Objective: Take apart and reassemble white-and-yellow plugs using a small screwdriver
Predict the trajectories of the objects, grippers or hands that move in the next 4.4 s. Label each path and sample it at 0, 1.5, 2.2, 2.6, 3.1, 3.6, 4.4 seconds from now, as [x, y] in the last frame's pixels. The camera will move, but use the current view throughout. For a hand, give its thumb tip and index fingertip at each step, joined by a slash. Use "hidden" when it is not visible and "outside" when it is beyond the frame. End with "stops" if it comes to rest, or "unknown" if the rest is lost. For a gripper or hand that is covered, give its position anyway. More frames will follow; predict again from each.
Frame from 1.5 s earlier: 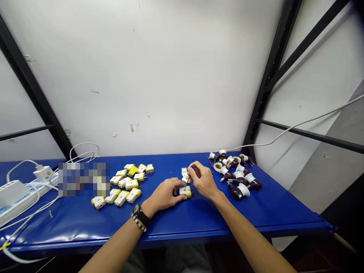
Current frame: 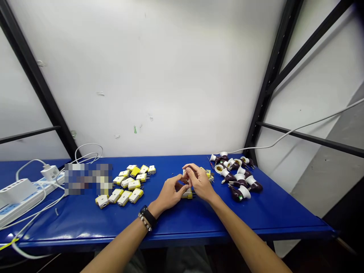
small dark red screwdriver: [188, 179] [203, 164] [195, 186] [209, 173] [209, 166] [197, 179] [191, 177]
white-and-yellow plug: [187, 194] [187, 194] [189, 194] [203, 183] [203, 184] hidden hidden
white-and-yellow plug: [136, 196] [136, 196] [136, 196] [136, 196] [137, 195] [184, 200] [187, 194]
left hand: [189, 185]/[189, 187] [178, 180]/[182, 180] [186, 190]/[187, 187] [183, 183]/[186, 178] [138, 196]/[138, 188] [182, 203]/[188, 196] [186, 195]/[189, 191]
right hand: [186, 168]/[182, 170] [202, 159]/[199, 160] [190, 200]/[193, 189] [203, 183]/[208, 175] [206, 161]/[202, 165] [193, 167]/[192, 173] [185, 172]/[184, 177]

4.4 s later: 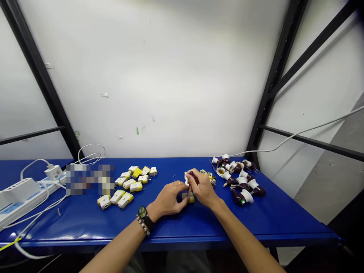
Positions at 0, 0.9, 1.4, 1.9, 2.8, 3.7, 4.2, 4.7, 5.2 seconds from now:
small dark red screwdriver: [193, 180] [194, 178] [190, 181] [190, 182] [191, 180] [203, 174] [205, 173] [205, 174] [195, 191]
white plug cover: hidden hidden hidden hidden hidden [188, 195] [172, 184] [180, 181] [189, 182]
left hand: [187, 197]/[190, 194] [188, 190]/[191, 194] [189, 190]/[189, 193] [189, 188]/[192, 191] [191, 192]/[190, 195] [188, 198]/[189, 191] [173, 178]/[174, 178] [179, 176]/[179, 177] [182, 178]/[186, 177]
right hand: [187, 174]/[186, 179] [187, 174]/[187, 173] [188, 173]/[185, 174] [189, 172]/[183, 171] [186, 174]/[184, 174] [201, 165]/[197, 169] [200, 166]/[196, 170] [197, 169]/[195, 174] [186, 200]/[192, 195]

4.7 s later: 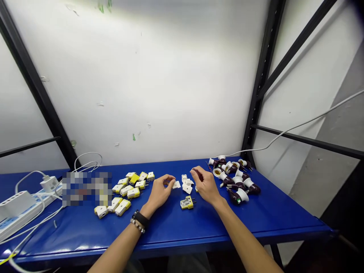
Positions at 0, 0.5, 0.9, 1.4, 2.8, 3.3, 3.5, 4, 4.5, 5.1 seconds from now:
small dark red screwdriver: [199, 175] [191, 193] [202, 187] [206, 180] [190, 186] [181, 187] [184, 183] [185, 184] [186, 184] [183, 186]
white-and-yellow plug: [187, 203] [186, 204] [196, 195] [203, 196] hidden hidden hidden hidden hidden hidden
white-and-yellow plug: [133, 193] [133, 193] [132, 194] [132, 194] [184, 203] stops
white plug cover: [176, 184] [185, 185] [185, 185] [185, 185] hidden hidden hidden hidden hidden hidden
left hand: [175, 180]/[176, 180] [178, 181]/[182, 180] [156, 179]/[158, 177] [133, 205]/[135, 197] [179, 210]/[181, 203] [183, 195]/[186, 202] [183, 195]/[186, 200] stops
right hand: [191, 171]/[190, 177] [183, 203]/[189, 198] [198, 197]/[202, 195] [203, 187]/[203, 186] [187, 178]/[187, 185] [178, 178]/[177, 186] [176, 178]/[177, 182] [179, 179]/[177, 182] [179, 178]/[179, 180] [180, 175]/[174, 177]

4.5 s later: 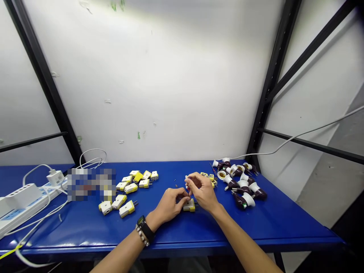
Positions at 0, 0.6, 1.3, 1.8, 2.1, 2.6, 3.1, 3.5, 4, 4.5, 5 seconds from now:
small dark red screwdriver: [192, 186] [190, 188] [189, 188] [189, 188] [189, 189] [192, 187] [205, 174] [198, 184] [196, 200] [214, 212] [220, 211]
white-and-yellow plug: [189, 206] [190, 205] [189, 206] [189, 206] [189, 206] [189, 206] [190, 206] [190, 206] [190, 208] [205, 210] [206, 210]
white plug cover: hidden hidden hidden hidden hidden hidden hidden hidden [187, 196] [192, 187] [191, 186]
left hand: [190, 198]/[190, 202] [190, 197]/[192, 200] [190, 196]/[191, 200] [190, 198]/[192, 202] [190, 196]/[192, 200] [191, 198]/[188, 198] [182, 191]/[185, 191] [173, 185]/[177, 176] [188, 201]/[188, 196] [192, 189]/[195, 183] [134, 208]/[135, 196]
right hand: [185, 179]/[185, 181] [187, 176]/[180, 178] [187, 177]/[181, 176] [186, 178]/[179, 177] [187, 179]/[180, 179] [186, 179]/[182, 178] [205, 166]/[201, 166] [191, 182]/[192, 187] [192, 219]/[195, 204] [208, 215]/[206, 203] [216, 206]/[210, 211]

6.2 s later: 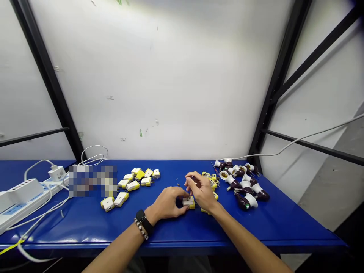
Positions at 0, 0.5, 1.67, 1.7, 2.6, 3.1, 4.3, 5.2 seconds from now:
small dark red screwdriver: [194, 186] [190, 186] [190, 185] [190, 185] [191, 186] [194, 188] [206, 178] [222, 195]
white-and-yellow plug: [189, 202] [189, 202] [190, 203] [190, 203] [192, 204] [192, 204] [192, 203] [212, 197]
left hand: [186, 207]/[189, 201] [189, 195]/[191, 200] [190, 195]/[190, 199] [190, 195]/[190, 198] [189, 196]/[193, 198] [191, 196]/[195, 197] [182, 195]/[184, 189] [195, 193]/[198, 190]
right hand: [187, 178]/[184, 179] [187, 179]/[182, 172] [187, 176]/[182, 175] [187, 176]/[183, 176] [189, 177]/[183, 178] [191, 177]/[185, 178] [199, 174]/[196, 179] [214, 200]/[217, 193]

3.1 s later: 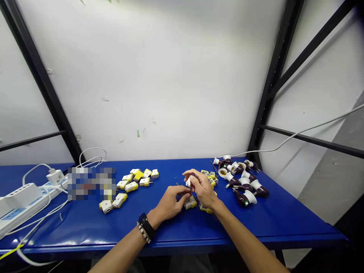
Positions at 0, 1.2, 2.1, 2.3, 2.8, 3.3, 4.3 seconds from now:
small dark red screwdriver: [192, 187] [204, 176] [221, 192] [220, 196] [222, 197] [224, 187] [187, 182]
white-and-yellow plug: [191, 202] [190, 202] [211, 195] [211, 195] [212, 197] [211, 196] hidden
white-and-yellow plug: [144, 181] [144, 181] [144, 181] [144, 181] [144, 181] [145, 181] [180, 203]
white plug cover: hidden hidden [192, 187] [198, 190] [197, 191] [195, 198] hidden
left hand: [189, 195]/[193, 196] [180, 194]/[183, 188] [193, 192]/[196, 188] [202, 195]/[203, 182] [200, 192]/[198, 187] [152, 182]/[155, 175] [180, 208]/[182, 201]
right hand: [188, 175]/[182, 177] [196, 173]/[194, 177] [212, 198]/[216, 191] [210, 200]/[214, 190] [211, 198]/[213, 192] [214, 181]/[209, 180] [180, 174]/[181, 181]

